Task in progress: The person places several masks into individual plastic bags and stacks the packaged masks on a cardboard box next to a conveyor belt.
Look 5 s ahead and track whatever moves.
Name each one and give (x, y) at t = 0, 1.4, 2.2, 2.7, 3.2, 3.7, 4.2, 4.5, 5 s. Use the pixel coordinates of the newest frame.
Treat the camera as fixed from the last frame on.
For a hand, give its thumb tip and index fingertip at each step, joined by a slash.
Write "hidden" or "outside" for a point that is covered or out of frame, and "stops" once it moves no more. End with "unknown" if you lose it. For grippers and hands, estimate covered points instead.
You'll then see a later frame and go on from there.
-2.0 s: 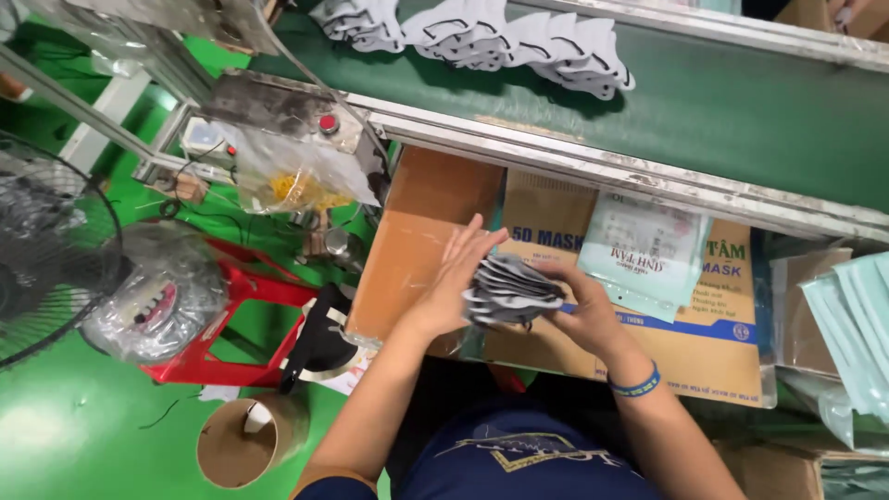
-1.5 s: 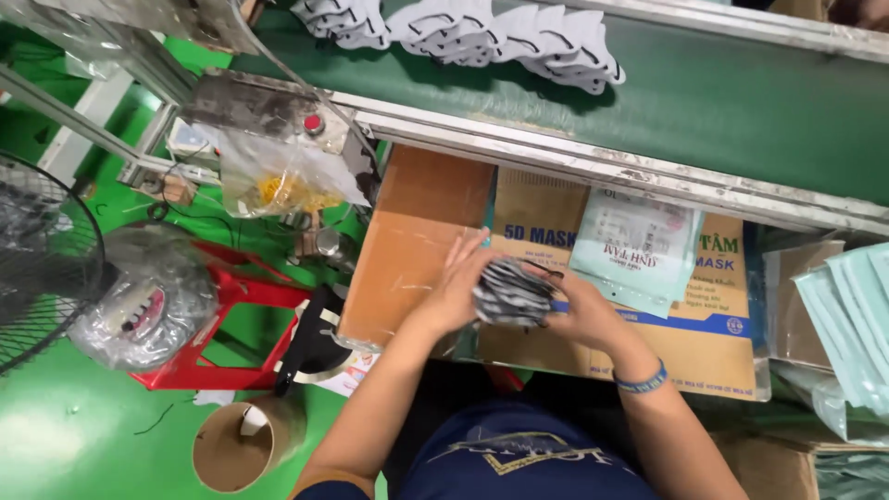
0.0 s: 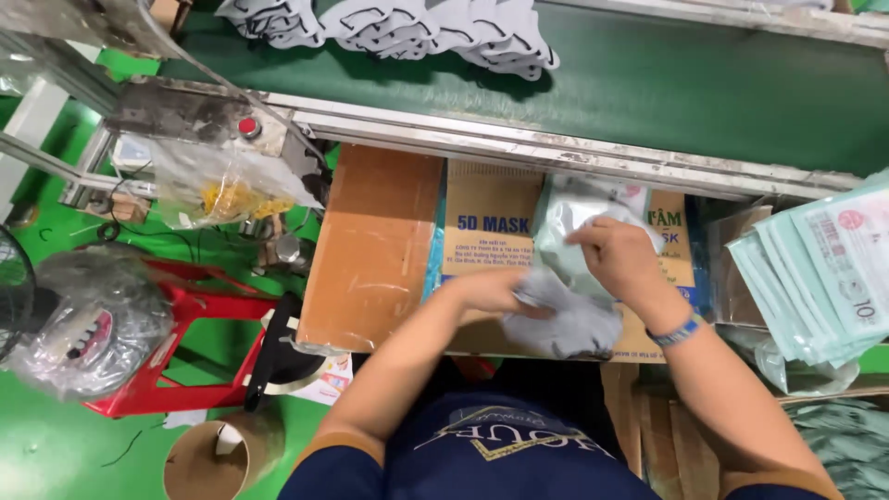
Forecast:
stack of grey masks: (563, 317) (551, 355) (823, 87) stops
stack of grey masks: (497, 35) (497, 35) (615, 50) (579, 257) (483, 302) (514, 297) (478, 306) (534, 313) (566, 294)
mint-green printed plastic bag: (594, 229) (566, 348) (802, 69) stops
left hand: (545, 322)/(557, 303) (529, 331)/(536, 320) (603, 77)/(607, 58) (559, 236)/(545, 186) (476, 333)/(488, 272) (489, 324)/(494, 270) (466, 305)/(476, 267) (518, 312)/(541, 266) (557, 293)/(563, 273)
right hand: (584, 245)/(571, 238) (580, 329)/(573, 318) (649, 251)/(650, 239) (582, 293)/(582, 265) (511, 356)/(510, 281) (523, 326)/(522, 302) (560, 313)/(555, 284) (584, 259)/(582, 243) (605, 229)/(591, 219)

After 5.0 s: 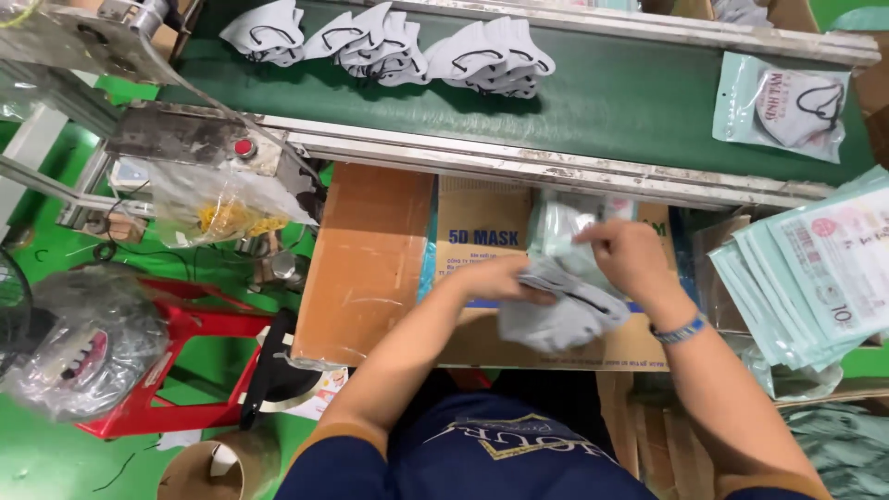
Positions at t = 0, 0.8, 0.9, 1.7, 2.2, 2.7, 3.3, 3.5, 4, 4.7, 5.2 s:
stack of grey masks: (797, 108) (555, 255) (554, 281) (549, 339) (800, 96) (800, 96) (800, 96) hidden hidden hidden hidden
stack of grey masks: (558, 308) (550, 257) (549, 282) (557, 335) (826, 78) (826, 78) hidden hidden hidden hidden hidden
stack of grey masks: (490, 57) (490, 57) (490, 57) (490, 57) (480, 39) (559, 96) (477, 290) (447, 310) (459, 320) (436, 293) (510, 373)
mint-green printed plastic bag: (581, 233) (545, 257) (537, 288) (548, 335) (783, 113) (783, 113) (783, 113) (783, 113) hidden hidden hidden
mint-green printed plastic bag: hidden hidden (579, 226) (579, 226) (579, 226) (579, 226) (579, 226) (579, 226) (579, 226) (575, 234) (533, 243)
pile of empty mint-green bags: (583, 215) (583, 215) (583, 215) (583, 215) (583, 215) (583, 215) (583, 215) (583, 215) (583, 215) (575, 237) (539, 239)
left hand: (549, 308)/(555, 287) (514, 292)/(528, 275) (528, 326)/(540, 301) (535, 298)/(543, 280) (486, 100)/(502, 34) (548, 118)/(536, 91) (473, 332)/(479, 283) (436, 338)/(434, 270) (445, 320)/(444, 285) (427, 320)/(435, 303) (493, 376)/(503, 351)
right hand: (593, 243)/(578, 234) (511, 318)/(502, 285) (513, 343)/(503, 310) (619, 313)/(623, 298) (686, 259)/(685, 251) (546, 192)/(568, 145) (512, 309)/(511, 269) (474, 348)/(467, 268) (481, 349)/(463, 289) (590, 260)/(591, 235) (525, 312)/(524, 293)

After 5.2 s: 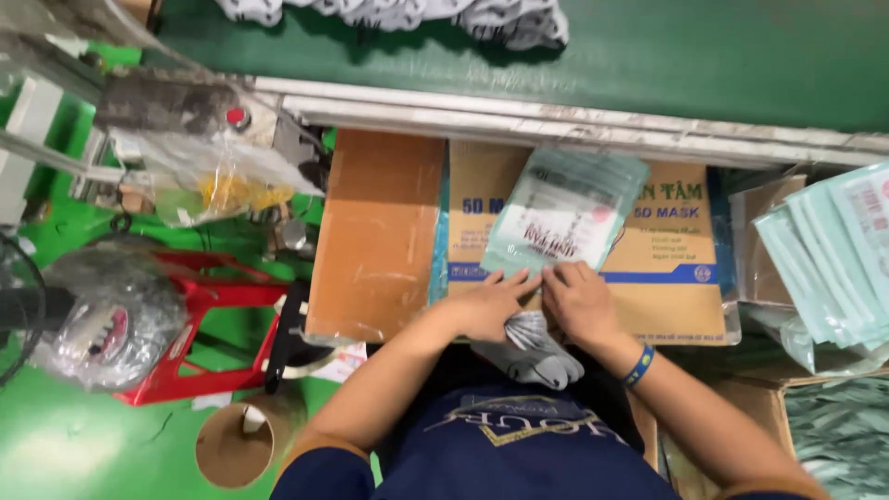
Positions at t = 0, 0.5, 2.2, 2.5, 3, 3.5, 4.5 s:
stack of grey masks: (532, 350) (536, 360) hidden (633, 274) (860, 22) stops
stack of grey masks: (511, 19) (511, 19) (511, 19) (511, 19) outside (607, 115) (426, 284)
mint-green printed plastic bag: (563, 218) (564, 238) (577, 233) (628, 257) (827, 45) stops
left hand: (514, 352)/(525, 327) (508, 347)/(528, 329) (546, 333)/(545, 317) (596, 220)/(603, 208) (514, 46)/(519, 7) (604, 158)/(582, 115) (429, 305)/(415, 262)
right hand: (550, 289)/(549, 270) (546, 264)/(534, 249) (605, 275)/(597, 264) (730, 267)/(734, 255) (708, 254)/(702, 246) (533, 204)/(572, 153) (462, 321)/(452, 265)

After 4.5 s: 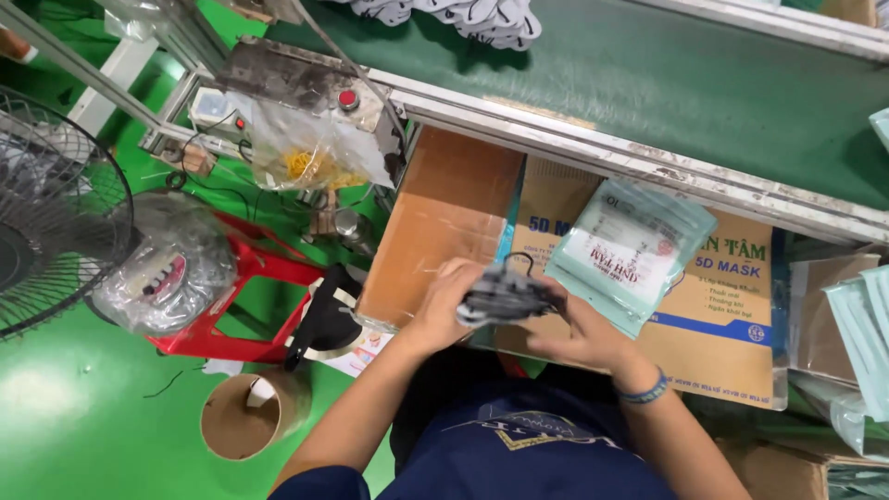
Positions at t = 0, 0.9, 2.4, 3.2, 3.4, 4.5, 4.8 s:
stack of grey masks: (506, 296) (545, 306) (583, 358) (601, 349) (581, 300) (603, 359) (604, 375)
mint-green printed plastic bag: (629, 253) (629, 253) (620, 235) (607, 258) (620, 259) (600, 344) (604, 368)
left hand: (494, 318)/(489, 273) (512, 375)/(517, 277) (569, 349)/(585, 330) (562, 336)/(582, 322) (528, 292)/(559, 267) (589, 355)/(599, 337) (564, 348)/(577, 330)
right hand: (529, 338)/(525, 283) (532, 338)/(536, 303) (613, 290)/(614, 273) (631, 255)/(615, 248) (636, 279)/(621, 267) (612, 353)/(597, 327) (609, 344)/(600, 336)

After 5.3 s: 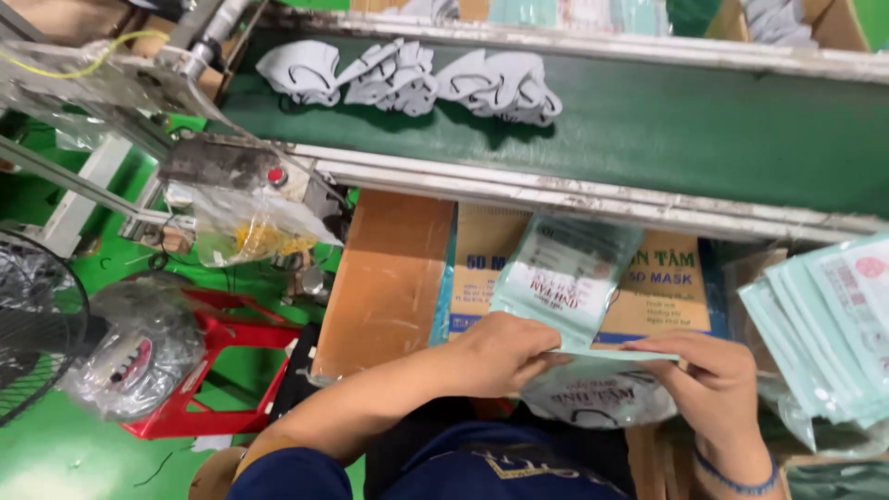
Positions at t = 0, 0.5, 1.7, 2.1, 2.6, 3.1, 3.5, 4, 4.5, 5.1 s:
stack of grey masks: (597, 394) (809, 104) (588, 346) (603, 396) (602, 407) (873, 168) stops
stack of grey masks: (500, 86) (513, 85) (509, 99) (509, 99) (509, 99) (514, 84) (594, 82) (530, 400) (484, 356) (527, 327)
mint-green printed plastic bag: (597, 385) (791, 110) (593, 323) (604, 373) (606, 389) (873, 162) stops
left hand: (559, 366)/(541, 357) (528, 133)/(541, 79) (551, 276)/(570, 258) (578, 356)/(587, 306) (565, 357)/(565, 349) (516, 136)/(521, 72) (565, 123)/(558, 109) (508, 359)/(499, 294) (470, 378)/(466, 300) (486, 388)/(482, 318)
right hand: (648, 359)/(642, 346) (741, 314)/(732, 303) (666, 273)/(678, 240) (636, 349)/(630, 333) (641, 372)/(632, 354) unknown

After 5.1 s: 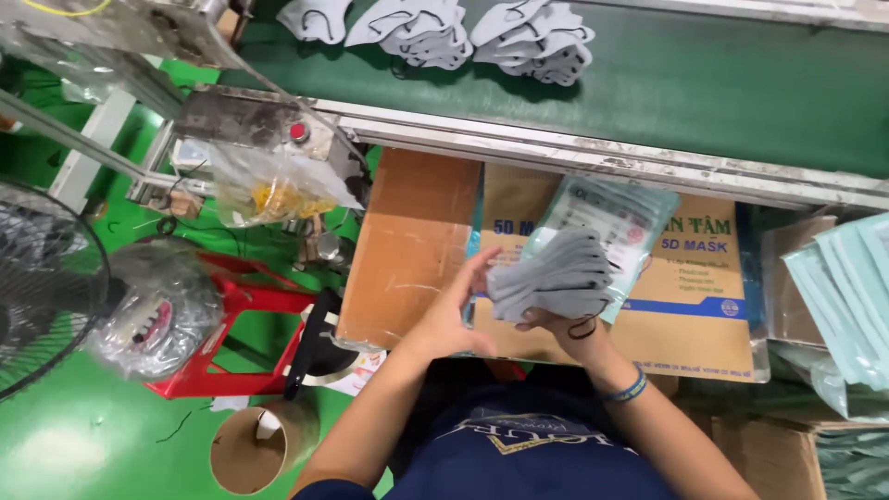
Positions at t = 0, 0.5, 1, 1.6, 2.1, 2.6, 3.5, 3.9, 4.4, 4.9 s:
stack of grey masks: (553, 279) (500, 317) (553, 360) (559, 350) (563, 254) (578, 361) (838, 82) stops
stack of grey masks: (533, 42) (533, 42) (533, 42) (533, 42) (533, 42) (533, 42) (533, 42) (523, 33) (626, 226) (545, 273)
mint-green printed plastic bag: (608, 229) (595, 234) (603, 237) (601, 247) (596, 257) (574, 352) (827, 90) stops
left hand: (513, 339)/(506, 272) (483, 313)/(497, 260) (551, 352)/(561, 327) (547, 348)/(556, 327) (542, 281)/(540, 264) (566, 381)/(571, 361) (616, 104)/(627, 16) (525, 60)/(529, 46) (593, 267)/(602, 218) (518, 314)/(497, 219)
right hand: (524, 322)/(520, 296) (576, 293)/(576, 277) (592, 284)/(594, 277) (590, 254)/(578, 246) (542, 293)/(553, 247) (574, 357)/(564, 320) (807, 284)/(819, 270) (645, 228)/(640, 221) (629, 240)/(617, 227) (543, 301)/(545, 265)

